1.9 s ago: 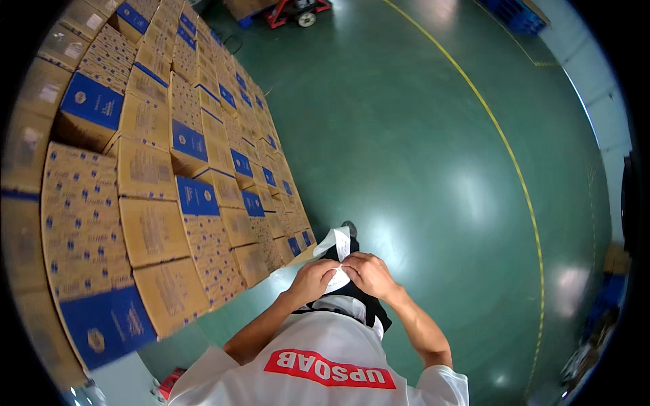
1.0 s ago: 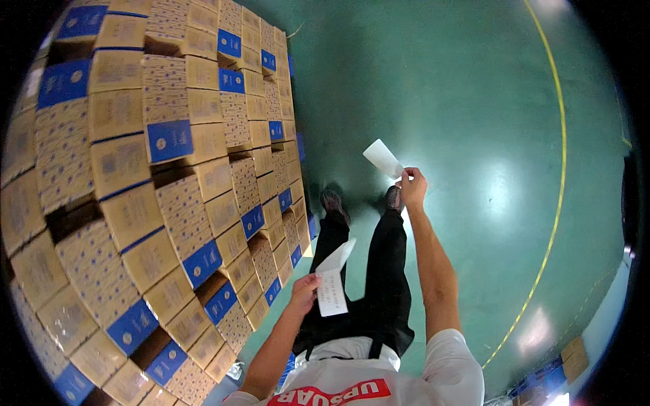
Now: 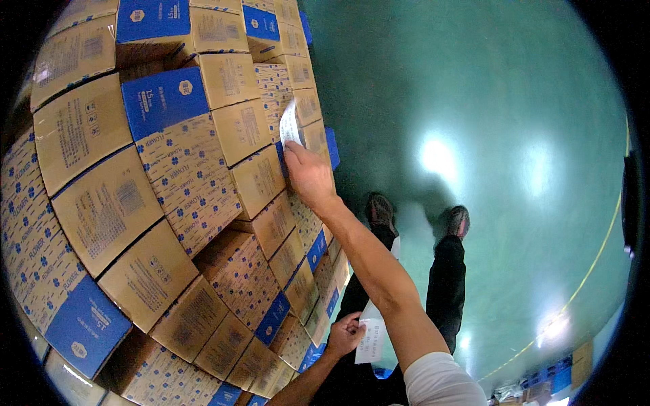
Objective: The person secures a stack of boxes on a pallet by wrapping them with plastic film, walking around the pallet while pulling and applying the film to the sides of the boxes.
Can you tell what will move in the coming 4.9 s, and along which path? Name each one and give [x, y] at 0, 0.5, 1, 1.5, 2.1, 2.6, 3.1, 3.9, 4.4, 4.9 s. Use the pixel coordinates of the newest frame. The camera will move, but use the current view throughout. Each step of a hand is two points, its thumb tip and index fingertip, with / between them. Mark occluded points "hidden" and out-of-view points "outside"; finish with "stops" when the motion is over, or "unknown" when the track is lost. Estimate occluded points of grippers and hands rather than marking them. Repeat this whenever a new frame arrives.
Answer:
white printed label: [289, 125] [280, 128] [270, 131] [270, 131] hidden hidden hidden hidden hidden hidden
white printed label: [371, 340] [366, 336] [395, 354] hidden hidden hidden hidden outside [132, 29] [142, 64]
white label backing strip: [379, 299] [366, 308] [389, 293] hidden hidden hidden hidden hidden outside outside
right hand: [296, 159]/[291, 148] [269, 91]/[282, 83] [435, 265]/[437, 253] unknown

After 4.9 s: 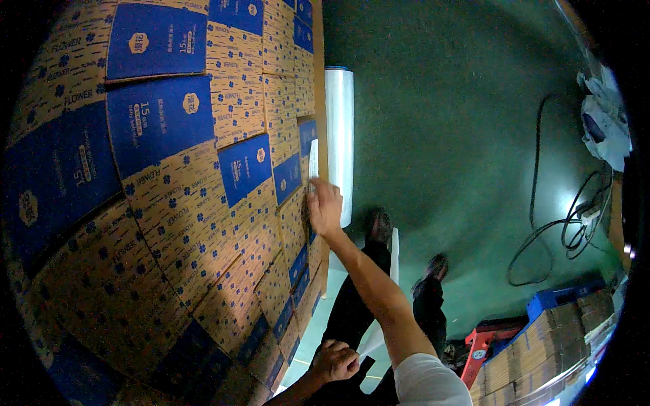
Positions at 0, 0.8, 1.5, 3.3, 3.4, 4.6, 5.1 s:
white printed label: [314, 162] [309, 174] stops
white label backing strip: [378, 327] [403, 346] hidden hidden hidden hidden hidden
left hand: [356, 361]/[353, 359] [381, 376]/[380, 375] unknown
right hand: [312, 192]/[314, 178] [399, 363]/[380, 350] unknown

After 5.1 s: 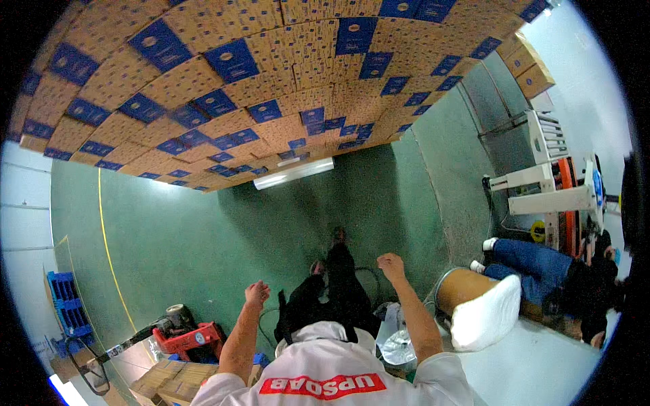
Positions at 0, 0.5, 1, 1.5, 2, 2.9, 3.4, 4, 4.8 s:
roll of clear stretch film with blue core: [295, 174] [295, 174] [290, 175] [305, 216] [318, 201] [302, 186] [314, 200] [302, 186] [297, 197]
left hand: [259, 279]/[260, 282] [256, 209]/[255, 208] [255, 188]/[253, 188] [268, 222]/[267, 233] [280, 216]/[286, 224] [286, 214]/[296, 213] [297, 215]/[308, 213] [284, 207]/[286, 207] [263, 192]/[253, 191]
right hand: [377, 259]/[378, 259] [338, 189]/[345, 189] [328, 167]/[333, 163] [348, 208]/[354, 212] [347, 194]/[356, 188] [305, 192]/[313, 178] [304, 214]/[310, 202] [296, 205]/[297, 202] [331, 197]/[322, 202]

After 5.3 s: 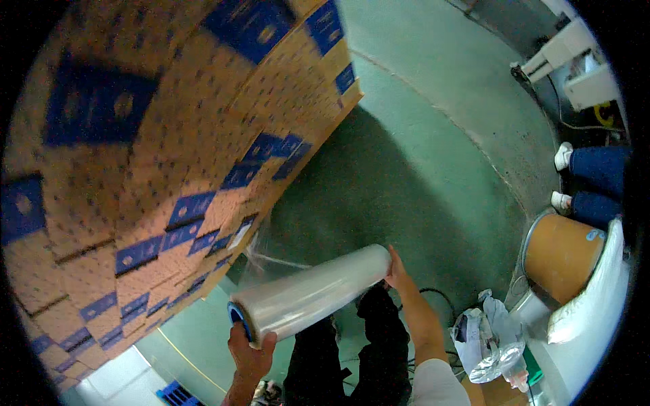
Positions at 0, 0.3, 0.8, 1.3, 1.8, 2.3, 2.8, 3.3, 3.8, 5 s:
roll of clear stretch film with blue core: [311, 292] [343, 246] [414, 106] [393, 25] outside outside outside [155, 28] [123, 74] [104, 200]
left hand: [268, 334]/[246, 319] [303, 304]/[264, 285] [458, 66]/[406, 60] outside outside outside outside [135, 10]/[133, 14] [97, 67]/[100, 67] [81, 201]/[81, 202]
right hand: [388, 245]/[373, 250] [420, 205]/[401, 212] [439, 92]/[430, 107] [392, 29]/[394, 45] [320, 11]/[329, 22] outside [201, 8]/[212, 10] [165, 48]/[176, 45] [143, 91]/[146, 84] [133, 217]/[131, 211]

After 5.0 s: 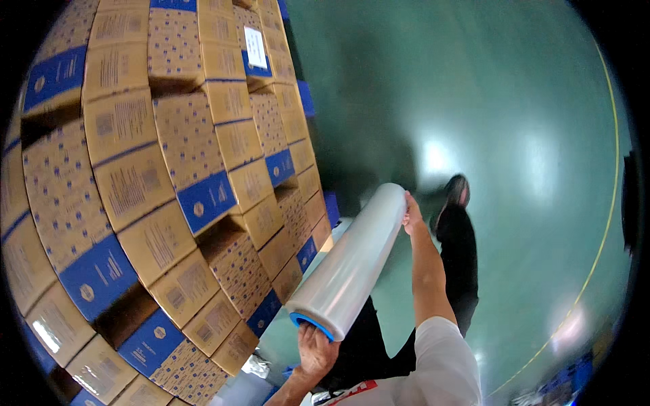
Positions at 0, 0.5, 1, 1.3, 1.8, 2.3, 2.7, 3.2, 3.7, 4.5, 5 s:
roll of clear stretch film with blue core: [350, 262] [353, 140] outside outside outside [157, 16] [132, 49] [119, 86] [108, 126] [105, 205] [120, 255]
left hand: [341, 335]/[325, 328] [345, 200]/[286, 209] outside outside outside [125, 7]/[121, 24] [105, 45]/[104, 60] [95, 85]/[94, 88] [86, 128]/[85, 132] [85, 214]/[84, 214] [102, 270]/[99, 269]
right hand: [407, 193]/[398, 203] [405, 79]/[411, 94] outside outside outside [189, 11]/[196, 7] [156, 47]/[164, 43] [142, 89]/[148, 84] [128, 130]/[134, 125] [132, 212]/[135, 206] [151, 262]/[153, 255]

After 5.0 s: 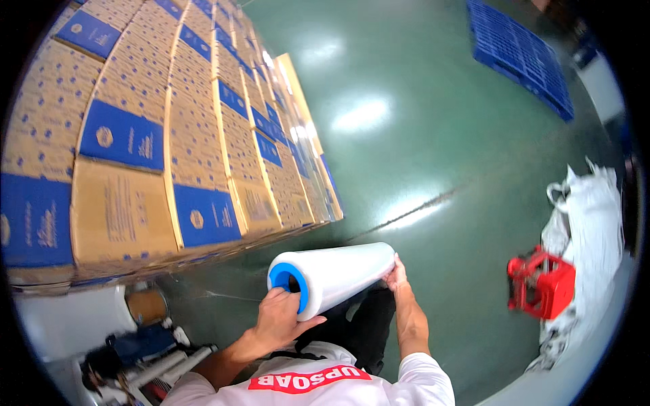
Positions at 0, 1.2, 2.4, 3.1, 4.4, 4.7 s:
roll of clear stretch film with blue core: [331, 274] [320, 47] outside [188, 24] [119, 133] [110, 162]
left hand: [323, 318]/[302, 304] outside/[287, 3] outside [170, 9]/[168, 11] [98, 126]/[97, 125] [89, 158]/[89, 156]
right hand: [398, 251]/[386, 252] [357, 60]/[351, 71] [275, 16]/[273, 19] [204, 36]/[206, 37] [137, 147]/[138, 146] [128, 182]/[131, 180]

